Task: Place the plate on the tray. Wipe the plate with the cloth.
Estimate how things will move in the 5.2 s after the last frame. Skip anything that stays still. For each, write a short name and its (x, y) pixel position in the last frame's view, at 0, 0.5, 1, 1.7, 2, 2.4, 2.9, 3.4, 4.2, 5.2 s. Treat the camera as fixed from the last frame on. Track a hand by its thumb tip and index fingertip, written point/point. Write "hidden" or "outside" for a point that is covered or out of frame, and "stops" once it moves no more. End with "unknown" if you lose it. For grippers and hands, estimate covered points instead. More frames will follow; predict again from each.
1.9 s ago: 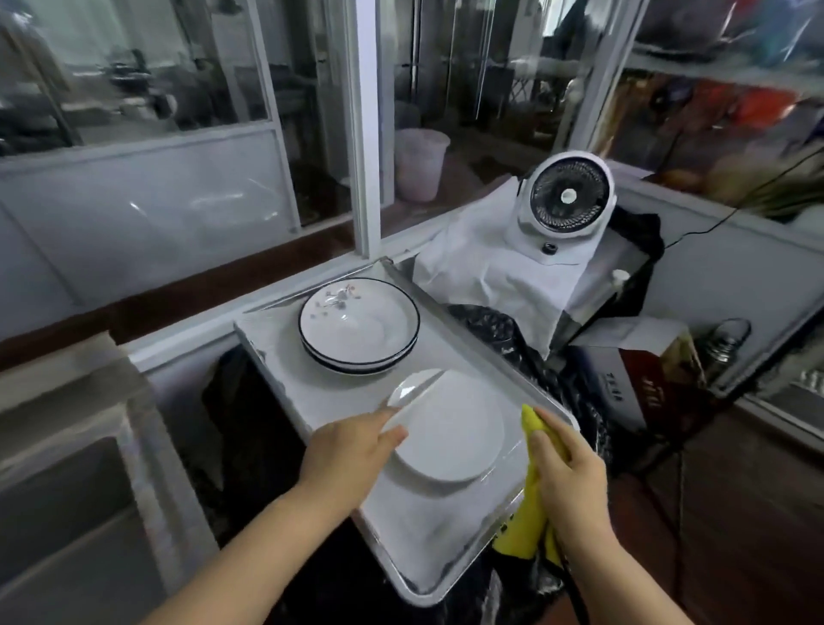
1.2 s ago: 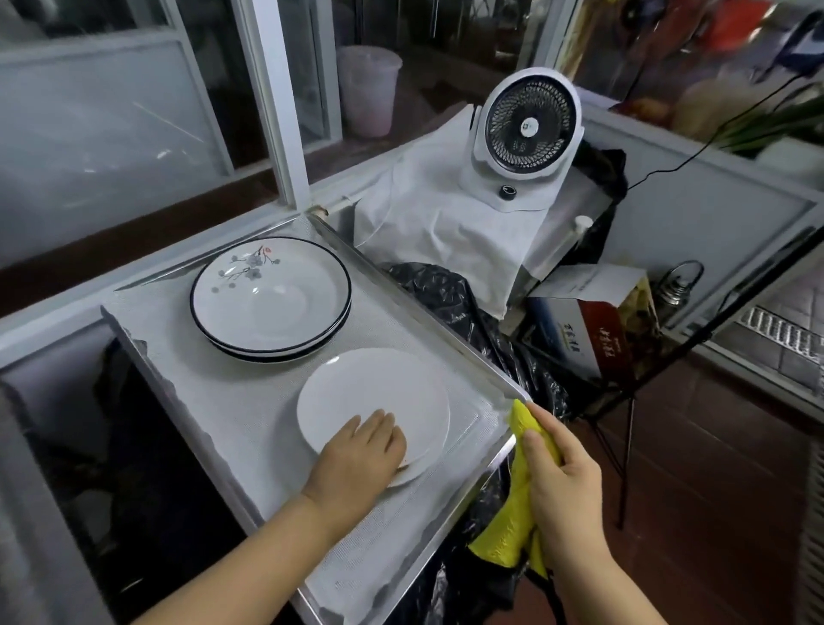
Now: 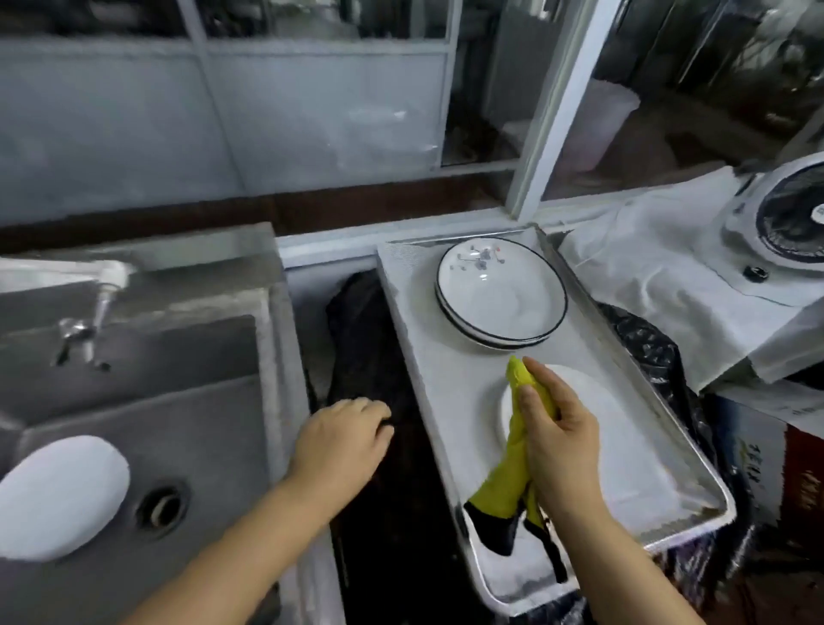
yellow cloth with black trim: (512, 464) (73, 490) (51, 507) (77, 507) (85, 506) (75, 498) outside hidden hidden hidden
plain white plate: (60, 497) (60, 497) (60, 497) (58, 503) (69, 486) outside outside outside outside outside
left hand: (386, 439)/(385, 427) outside outside outside outside outside outside unknown
right hand: (523, 386)/(523, 362) (72, 419)/(52, 396) (67, 454)/(57, 437) (93, 454)/(93, 434) (100, 450)/(100, 432) (87, 431)/(72, 411) outside unknown

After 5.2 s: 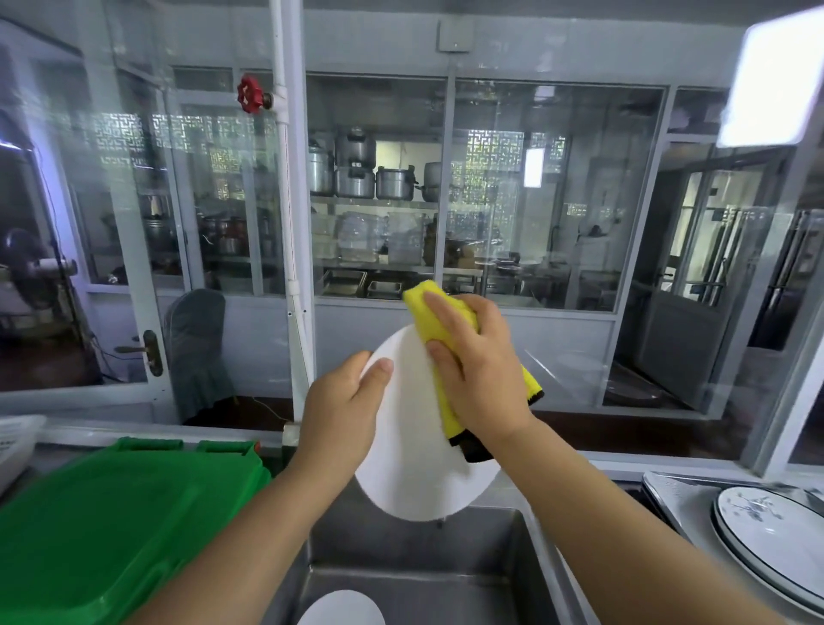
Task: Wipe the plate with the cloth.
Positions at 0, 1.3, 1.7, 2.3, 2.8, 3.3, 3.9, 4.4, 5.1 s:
yellow cloth with black trim: (453, 361) (510, 413) (515, 420) (526, 399) (444, 422) (497, 350) (423, 432) (515, 430) (461, 432)
plain white plate: (422, 423) (468, 392) (459, 443) (447, 395) (443, 402) (443, 426) (433, 365) (413, 381) (418, 405)
left hand: (382, 356)/(378, 389) (424, 364)/(434, 383) (433, 373)/(433, 412) (391, 350)/(410, 370) (369, 345)/(398, 371) (378, 362)/(399, 402) (353, 349)/(383, 360) (328, 353)/(356, 370) (397, 367)/(406, 377)
right hand: (436, 336)/(433, 290) (534, 364)/(560, 334) (507, 376)/(517, 334) (503, 395)/(521, 350) (429, 441)/(400, 402) (495, 376)/(461, 339) (409, 456)/(383, 408) (519, 427)/(500, 385) (456, 412)/(451, 378)

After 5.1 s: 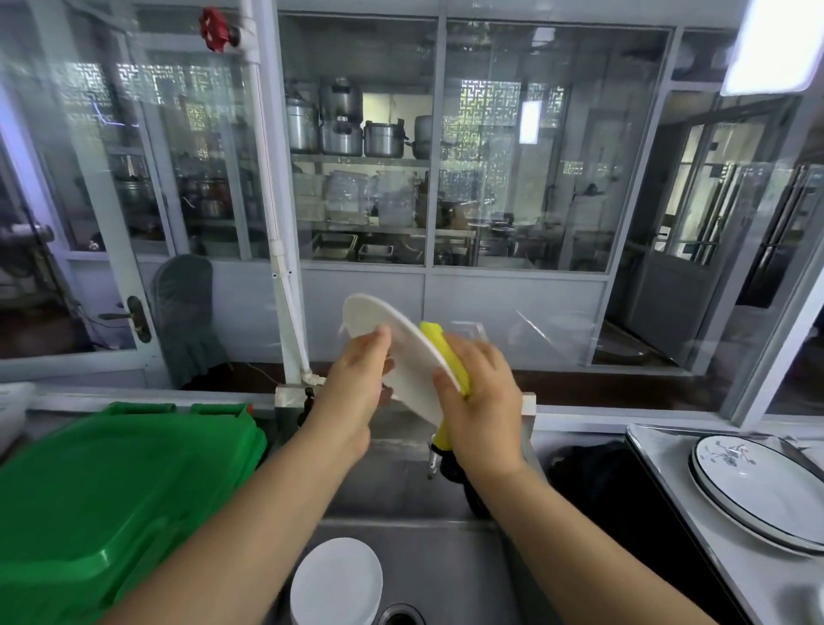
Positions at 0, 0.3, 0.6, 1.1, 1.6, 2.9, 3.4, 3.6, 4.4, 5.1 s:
yellow cloth with black trim: (445, 387) (416, 391) (460, 387) (417, 390) (419, 349) (480, 396) (463, 383) (467, 366) (480, 383) (469, 370)
plain white plate: (402, 361) (400, 359) (399, 353) (393, 358) (412, 371) (428, 350) (419, 411) (421, 392) (414, 391) (403, 367)
left hand: (380, 324)/(390, 333) (349, 322)/(368, 338) (336, 321)/(350, 332) (340, 313)/(355, 324) (365, 320)/(381, 326) (408, 347)/(416, 338) (424, 356)/(424, 365) (423, 342)/(426, 355) (408, 342)/(411, 347) (379, 316)/(390, 311)
right hand: (440, 367)/(435, 332) (387, 413)/(390, 376) (449, 386)/(446, 360) (415, 407)/(401, 388) (408, 369)/(400, 341) (504, 321)/(500, 319) (439, 324)/(433, 304) (452, 301)/(446, 285) (475, 316)/(476, 308) (478, 310)/(478, 279)

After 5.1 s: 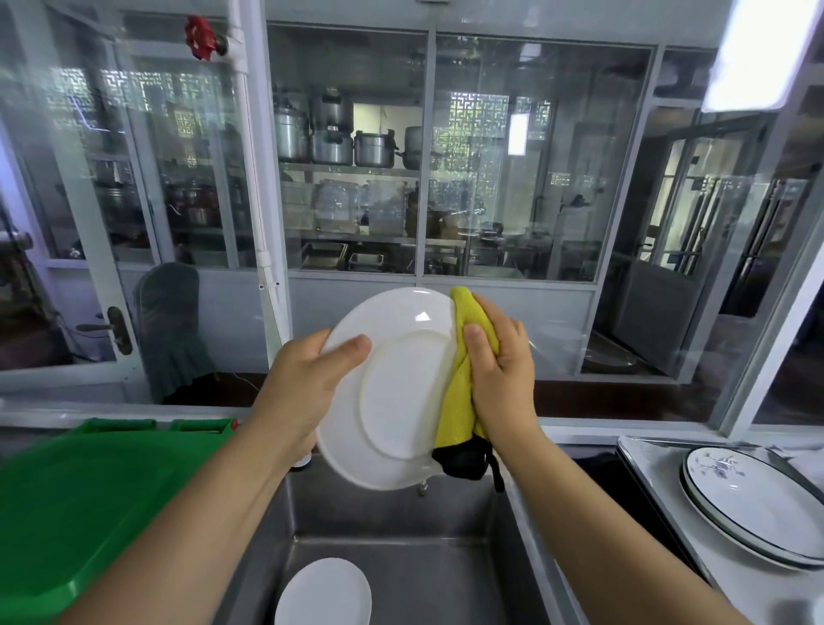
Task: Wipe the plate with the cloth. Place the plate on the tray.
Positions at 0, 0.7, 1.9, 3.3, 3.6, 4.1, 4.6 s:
yellow cloth with black trim: (461, 389) (394, 390) (338, 451) outside outside outside outside
plain white plate: (393, 388) (386, 378) (354, 373) outside outside outside outside
left hand: (367, 335)/(379, 330) (338, 329)/(346, 332) (281, 350)/(293, 350) outside outside outside outside
right hand: (470, 326)/(470, 295) (367, 388)/(362, 348) (328, 441)/(328, 402) outside outside outside outside

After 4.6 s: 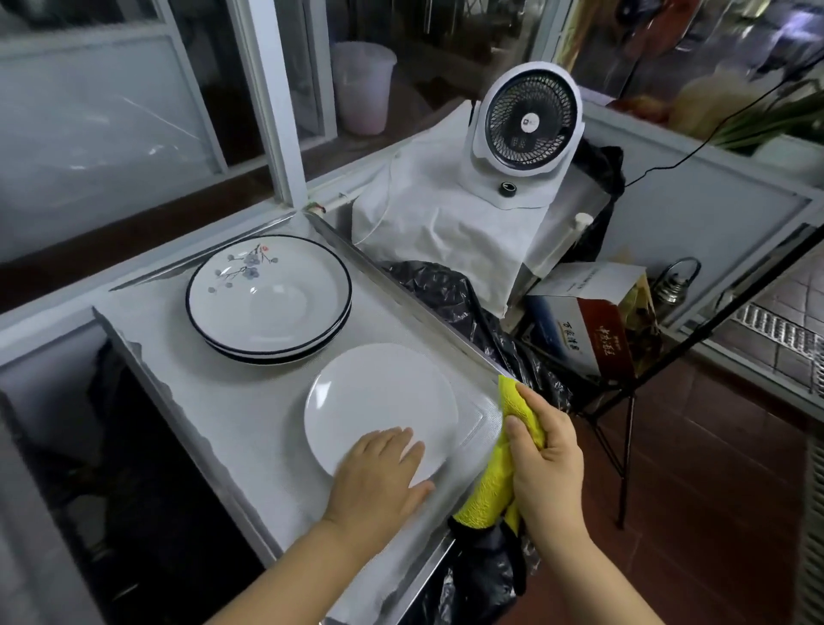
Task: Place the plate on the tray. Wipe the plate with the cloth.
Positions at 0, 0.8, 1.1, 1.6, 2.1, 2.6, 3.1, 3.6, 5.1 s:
yellow cloth with black trim: (500, 466) outside outside outside outside outside hidden hidden hidden
left hand: (426, 500)/(417, 459) outside outside outside outside unknown
right hand: (509, 419)/(516, 385) outside outside outside outside outside unknown

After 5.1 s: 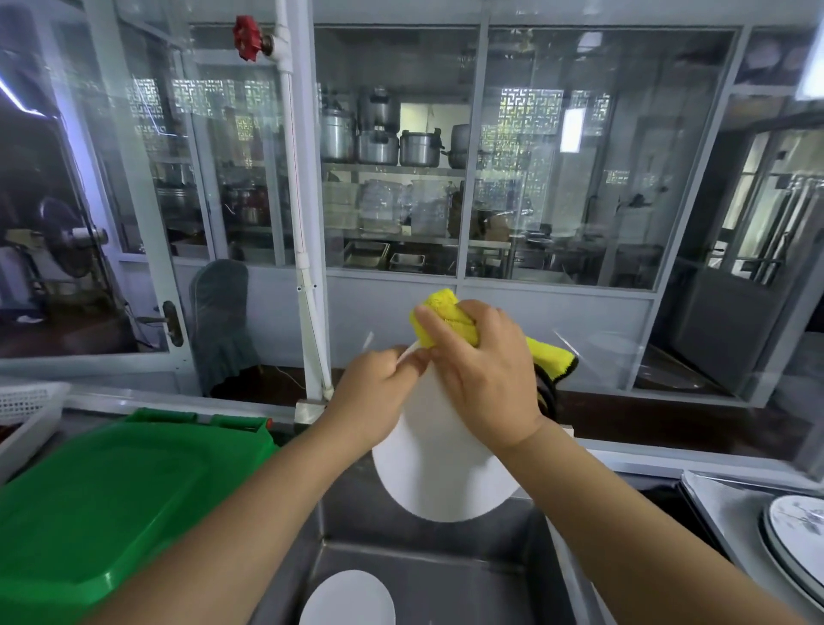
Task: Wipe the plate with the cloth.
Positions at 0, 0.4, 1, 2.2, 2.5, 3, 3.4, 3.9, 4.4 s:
yellow cloth with black trim: (476, 335) (499, 380) (506, 324) (542, 388) (505, 335) (479, 409) (517, 329) (441, 427) (539, 438)
plain white plate: (444, 432) (448, 386) (453, 407) (439, 375) (456, 402) (441, 375) (449, 398) (441, 353) (419, 366)
left hand: (424, 347)/(414, 388) (406, 350)/(423, 366) (425, 339)/(415, 386) (370, 331)/(398, 358) (394, 338)/(428, 363) (362, 310)/(402, 336) (387, 328)/(416, 357) (366, 322)/(392, 332) (333, 333)/(359, 347)
right hand: (438, 336)/(426, 307) (520, 322)/(533, 286) (480, 313)/(477, 275) (518, 367)/(547, 325) (458, 342)/(479, 296) (470, 423)/(443, 399) (502, 346)/(488, 308) (417, 448)/(399, 409) (541, 381)/(547, 352)

